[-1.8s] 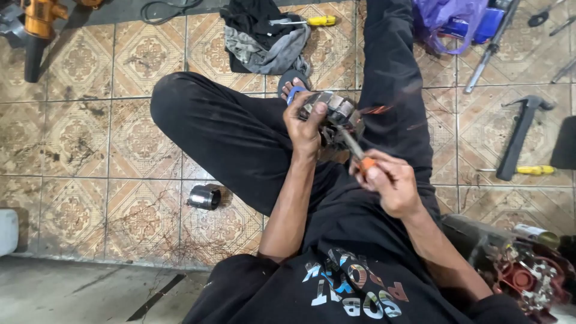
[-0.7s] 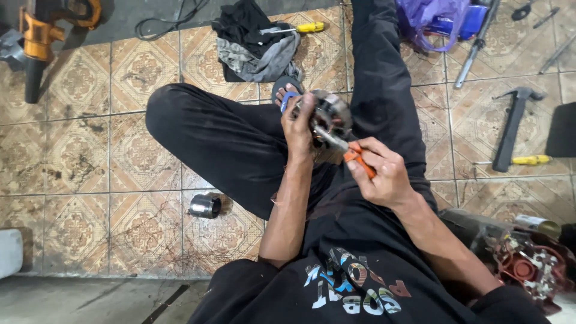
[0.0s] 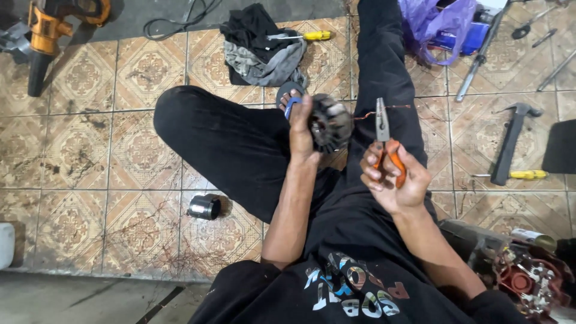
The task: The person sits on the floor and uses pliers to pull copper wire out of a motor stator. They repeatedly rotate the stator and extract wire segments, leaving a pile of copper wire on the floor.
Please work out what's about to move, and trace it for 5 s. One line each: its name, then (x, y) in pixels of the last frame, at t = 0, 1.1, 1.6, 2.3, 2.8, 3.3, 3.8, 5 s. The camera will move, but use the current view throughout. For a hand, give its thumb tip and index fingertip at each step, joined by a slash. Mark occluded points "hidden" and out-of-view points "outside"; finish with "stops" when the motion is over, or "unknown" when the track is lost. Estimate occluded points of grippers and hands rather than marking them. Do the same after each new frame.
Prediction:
round slotted motor stator: (329, 123) (334, 132) (333, 135) (333, 127) (328, 126) (326, 121) (329, 123) (338, 128)
orange-handled pliers: (385, 144) (378, 162) (375, 160) (388, 153) (382, 153) (375, 145) (368, 146) (374, 152)
strand of copper wire: (378, 111) (391, 128) (381, 135) (367, 126) (382, 131) (371, 112) (388, 114) (398, 138)
left hand: (308, 99)/(310, 97) (324, 112)/(316, 110) (326, 118)/(321, 113) (310, 102)/(314, 109) (318, 98)/(319, 97) (305, 96)/(297, 90) (308, 93)/(309, 94) (321, 96)/(324, 102)
right hand: (400, 146)/(402, 176) (402, 151)/(399, 172) (393, 157)/(399, 182) (405, 155)/(408, 180) (397, 157)/(399, 181) (383, 151)/(376, 175) (376, 152)/(372, 175) (389, 154)/(392, 181)

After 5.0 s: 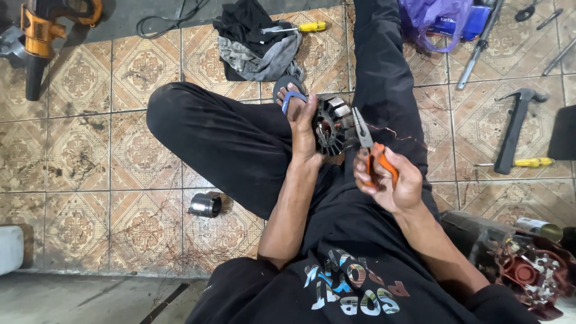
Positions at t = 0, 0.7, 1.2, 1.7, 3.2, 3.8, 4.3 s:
round slotted motor stator: (333, 125) (342, 144) (343, 150) (321, 143) (309, 122) (321, 122) (319, 121)
orange-handled pliers: (370, 148) (377, 163) (393, 169) (372, 167) (392, 144) stops
strand of copper wire: (394, 134) (396, 145) (406, 147) (389, 141) (368, 61) (376, 67) (382, 71)
left hand: (314, 94)/(319, 99) (322, 102)/(343, 124) (322, 109)/(340, 128) (315, 121)/(308, 121) (289, 107)/(296, 108) (304, 103)/(309, 105) (308, 94)/(313, 100)
right hand: (386, 151)/(389, 178) (398, 165)/(402, 193) (412, 177)/(406, 201) (392, 173)/(384, 196) (385, 193)/(374, 188) outside (303, 190)/(308, 206)

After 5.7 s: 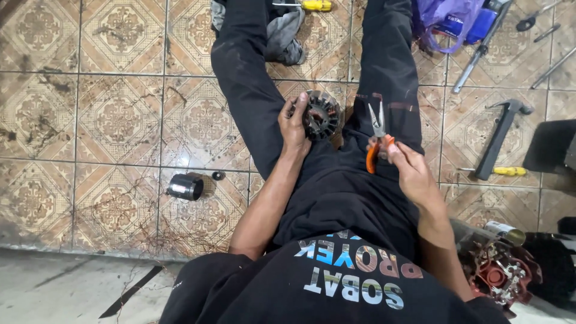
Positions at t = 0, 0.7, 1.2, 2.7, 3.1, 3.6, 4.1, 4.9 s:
round slotted motor stator: (320, 114) (315, 115) (314, 112) (304, 121) (305, 122) (311, 120) (306, 115) (311, 108)
orange-handled pliers: (380, 139) (357, 133) (348, 132) (331, 148) (332, 147) (340, 144) (339, 146) (346, 124)
strand of copper wire: (387, 102) (377, 93) (372, 87) (360, 139) (366, 138) (337, 201) (372, 241) (383, 109)
left hand: (305, 93)/(307, 100) (299, 91)/(303, 100) (298, 91)/(301, 100) (280, 100)/(291, 100) (282, 101)/(293, 101) (297, 98)/(303, 106) (288, 90)/(300, 97) (288, 81)/(305, 87)
right hand: (379, 140)/(373, 158) (356, 148)/(367, 150) (349, 145)/(353, 148) (343, 144)/(338, 152) (345, 140)/(348, 158) (340, 148)/(337, 161) (347, 149)/(340, 161) (349, 131)/(348, 137)

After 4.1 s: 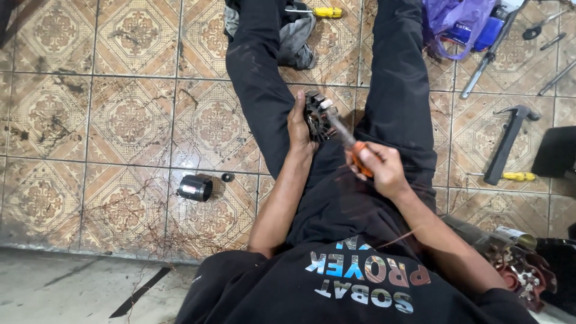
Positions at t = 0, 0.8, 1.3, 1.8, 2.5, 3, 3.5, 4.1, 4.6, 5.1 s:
round slotted motor stator: (320, 117) (325, 110) (326, 110) (328, 110) (327, 124) (344, 143) (314, 142) (337, 132) (344, 132) (348, 147)
orange-handled pliers: (354, 147) (360, 126) (357, 123) (357, 123) (358, 146) (381, 167) (365, 161) (374, 152) (375, 146) (383, 162)
strand of copper wire: (387, 241) (397, 111) (398, 95) (398, 106) (397, 128) (402, 136) (366, 141) (380, 115) (387, 112) (382, 126)
left hand: (303, 92)/(314, 99) (304, 84)/(319, 90) (303, 80)/(312, 96) (307, 86)/(314, 97) (306, 96)/(329, 105) (321, 101)/(343, 121) (296, 109)/(304, 132) (313, 102)/(327, 118) (318, 100)/(340, 114) (329, 109)/(345, 133)
right hand: (362, 150)/(355, 162) (364, 133)/(362, 139) (354, 134)/(362, 139) (355, 132)/(360, 137) (369, 146)/(358, 159) (397, 175)/(380, 176) (375, 173)/(367, 182) (377, 158)/(381, 179) (372, 150)/(376, 169) (396, 162)/(391, 193)

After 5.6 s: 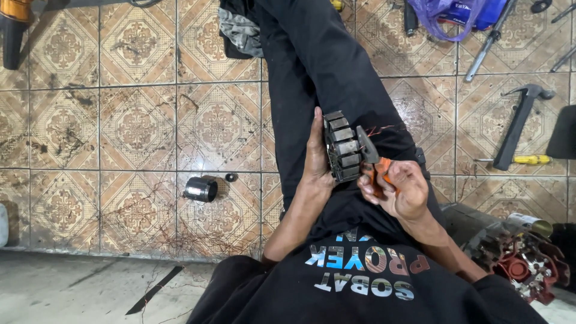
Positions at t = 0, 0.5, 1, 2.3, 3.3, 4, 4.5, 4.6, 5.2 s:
round slotted motor stator: (342, 146) (339, 144) (338, 141) (366, 125) (368, 128) (371, 124) (370, 123) (369, 122) (367, 131)
orange-handled pliers: (375, 163) (385, 151) (385, 143) (403, 141) (403, 140) (405, 143) (403, 133) (406, 139) (393, 164)
strand of copper wire: (382, 129) (387, 125) (390, 118) hidden hidden hidden hidden hidden (402, 124)
left hand: (317, 107)/(335, 129) (315, 111)/(328, 125) (320, 112)/(321, 127) (390, 166)/(341, 87) (389, 150)/(356, 89) (393, 147)/(375, 99) (388, 144)/(364, 95) (388, 142)/(362, 95) (383, 151)/(364, 103)
right hand: (392, 166)/(389, 190) (401, 151)/(382, 169) (404, 142)/(386, 161) (416, 137)/(408, 169) (416, 136)/(403, 163) (411, 144)/(409, 172) (409, 136)/(410, 162) (412, 143)/(413, 166) (402, 152)/(402, 171)

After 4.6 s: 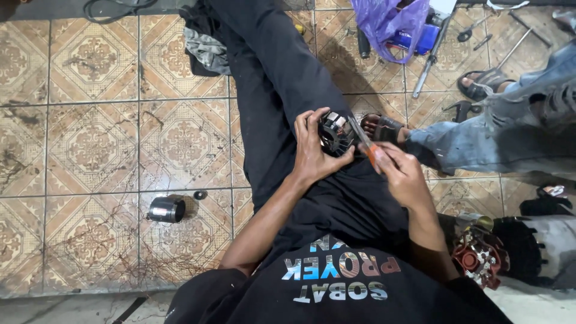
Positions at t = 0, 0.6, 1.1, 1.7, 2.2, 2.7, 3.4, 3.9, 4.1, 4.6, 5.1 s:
orange-handled pliers: (369, 147) (359, 169) (359, 169) (359, 161) (363, 154) (363, 152) (363, 152) stops

